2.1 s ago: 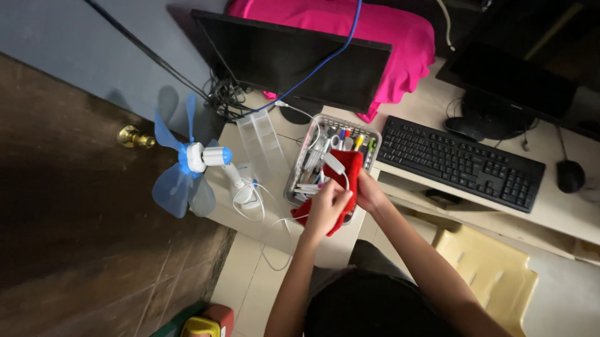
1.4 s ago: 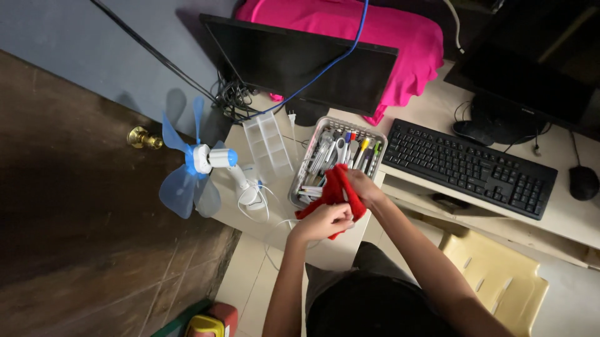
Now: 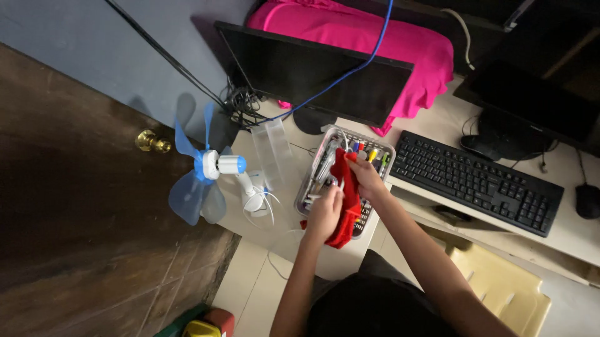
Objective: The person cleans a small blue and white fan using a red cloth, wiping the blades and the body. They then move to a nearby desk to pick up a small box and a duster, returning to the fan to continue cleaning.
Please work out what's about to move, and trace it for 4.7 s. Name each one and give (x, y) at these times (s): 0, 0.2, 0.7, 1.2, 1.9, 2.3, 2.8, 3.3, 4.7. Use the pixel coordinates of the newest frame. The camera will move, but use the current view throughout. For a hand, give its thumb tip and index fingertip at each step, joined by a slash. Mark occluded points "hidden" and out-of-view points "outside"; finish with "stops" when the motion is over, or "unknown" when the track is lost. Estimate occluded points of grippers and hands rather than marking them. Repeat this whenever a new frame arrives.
red cloth: (346, 198) (342, 195) (336, 198) (334, 197) (332, 206) (325, 204) (336, 217) (333, 223) (330, 235)
white fan power cord: (339, 187) (342, 186) (333, 197) (318, 230) (310, 219) (311, 228) (293, 237) (301, 240) (294, 175)
left hand: (340, 193)/(338, 192) (344, 203)/(343, 204) (339, 213)/(337, 213) (288, 207)/(297, 217) (304, 177)/(312, 175) (315, 188)/(318, 199) (302, 190)/(302, 196) (302, 238)/(304, 229) (302, 181)/(287, 154)
right hand: (347, 158)/(341, 158) (338, 154)/(332, 155) (327, 156)/(322, 158) (336, 155)/(333, 155) (331, 183)/(329, 179) (327, 184)/(323, 179) (361, 186)/(353, 197) (359, 205)/(347, 205) (359, 225)/(351, 214)

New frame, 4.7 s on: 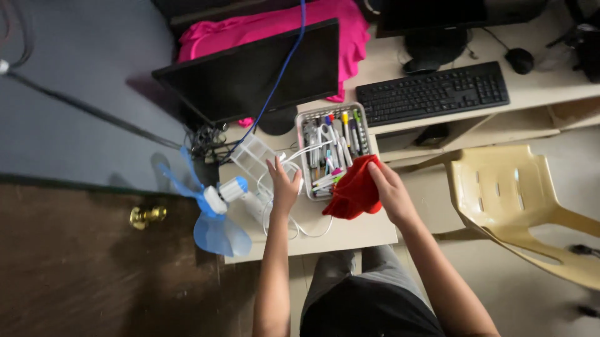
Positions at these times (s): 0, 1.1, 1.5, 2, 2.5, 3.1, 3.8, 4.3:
red cloth: (355, 190) (464, 208) (537, 274) outside outside outside outside outside
white fan power cord: (292, 167) (325, 183) hidden hidden hidden hidden hidden hidden
left hand: (301, 172)/(275, 156) (449, 202)/(449, 191) (567, 243)/(579, 250) outside outside outside outside outside
right hand: (374, 165)/(361, 163) (572, 228)/(564, 208) outside/(581, 296) outside outside outside outside outside

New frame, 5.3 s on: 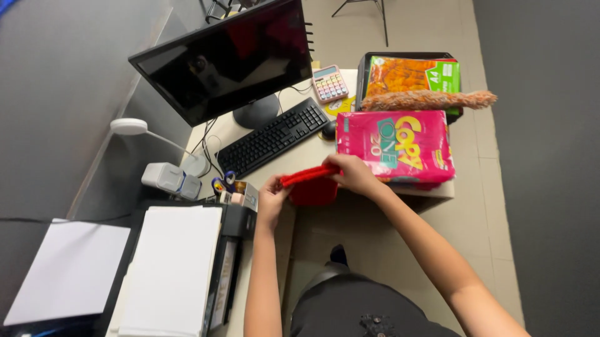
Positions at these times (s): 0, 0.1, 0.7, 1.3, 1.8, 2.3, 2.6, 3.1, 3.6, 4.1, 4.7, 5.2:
red cloth: (311, 184) (304, 164) (310, 172) (309, 166) (309, 166) (309, 166) (309, 166) (309, 166) (309, 166) (309, 166) hidden hidden
small gray and blue box: (239, 197) (239, 197) (239, 197) (239, 197) (239, 197) (236, 194) (253, 191) (282, 211) (291, 319) outside outside outside
pale pink stapler: (237, 198) (237, 198) (237, 198) (237, 198) (237, 198) (238, 198) (257, 199) (294, 218) (311, 320) outside outside outside
blue-handled scissors: (224, 183) (224, 183) (224, 183) (224, 183) (224, 183) (224, 180) (250, 178) (289, 199) (299, 303) outside outside outside
left hand: (293, 184)/(292, 176) (287, 168)/(286, 160) (293, 169)/(289, 163) (317, 166)/(317, 164) (281, 189)/(274, 185) (273, 212)/(268, 209) (274, 214)/(268, 212) (301, 214)/(257, 216) (318, 302)/(275, 332) outside outside outside
right hand: (333, 177)/(327, 165) (327, 157)/(321, 144) (323, 152)/(319, 139) (345, 164)/(341, 152) (292, 184)/(285, 174) (246, 188)/(242, 182) (268, 187)/(261, 183) (302, 205)/(292, 197) (314, 297)/(286, 299) outside outside outside

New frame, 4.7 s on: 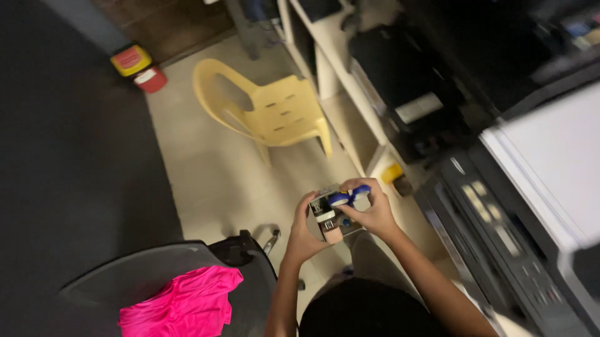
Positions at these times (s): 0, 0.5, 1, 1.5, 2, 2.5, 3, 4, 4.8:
small gray and blue box: (334, 215) (274, 138) (182, 93) (104, 69) (106, 34) outside outside outside outside
pale pink stapler: (333, 234) (269, 141) (173, 91) (87, 59) (85, 20) outside outside outside hidden
blue-handled scissors: (349, 197) (277, 105) (165, 66) (80, 37) (84, 6) outside outside outside outside
left hand: (339, 236)/(313, 193) (282, 152)/(251, 120) (196, 105)/(158, 88) (115, 80)/(87, 58) (111, 44)/(101, 28) outside outside outside outside
right hand: (339, 207)/(354, 186) (273, 122)/(271, 108) (177, 86)/(162, 58) (99, 69)/(75, 47) (92, 29)/(79, 10) outside outside outside outside

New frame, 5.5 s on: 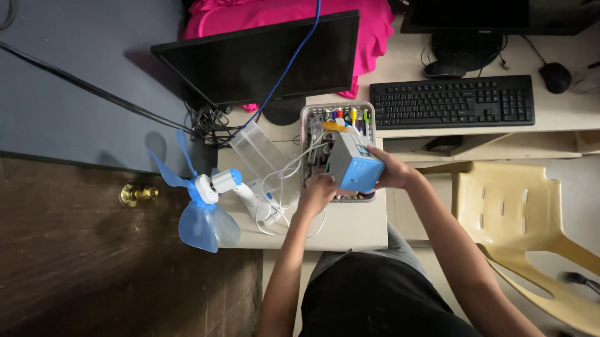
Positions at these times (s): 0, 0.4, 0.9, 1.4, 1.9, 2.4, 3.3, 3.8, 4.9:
small gray and blue box: (354, 166) (363, 176) (358, 179) (343, 209) (362, 211) (544, 280) outside outside outside
left hand: (335, 191)/(333, 186) (332, 195)/(329, 184) (327, 196)/(323, 181) (313, 205)/(319, 203) (362, 238)/(330, 180) (528, 315)/(538, 258) outside outside outside
right hand: (371, 146)/(357, 161) (385, 159)/(358, 173) (383, 169)/(352, 181) (369, 195)/(350, 204) (376, 240)/(376, 183) (535, 310)/(588, 262) outside outside outside

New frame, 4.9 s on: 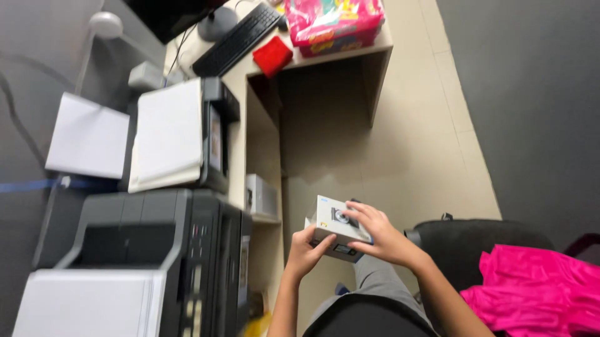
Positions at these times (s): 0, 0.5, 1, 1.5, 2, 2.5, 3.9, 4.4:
small gray and blue box: (337, 229) (343, 69) outside outside outside (287, 21) (290, 235) (313, 295)
orange and white fluffy duster: hidden outside outside outside outside outside (234, 218) outside
left hand: (332, 237)/(330, 228) (331, 72)/(333, 72) outside outside outside (282, 31)/(276, 26) (287, 277)/(276, 269) outside/(304, 326)
right hand: (352, 246)/(344, 212) (367, 69)/(366, 50) outside outside outside outside (269, 189)/(264, 195) (279, 299)/(273, 309)

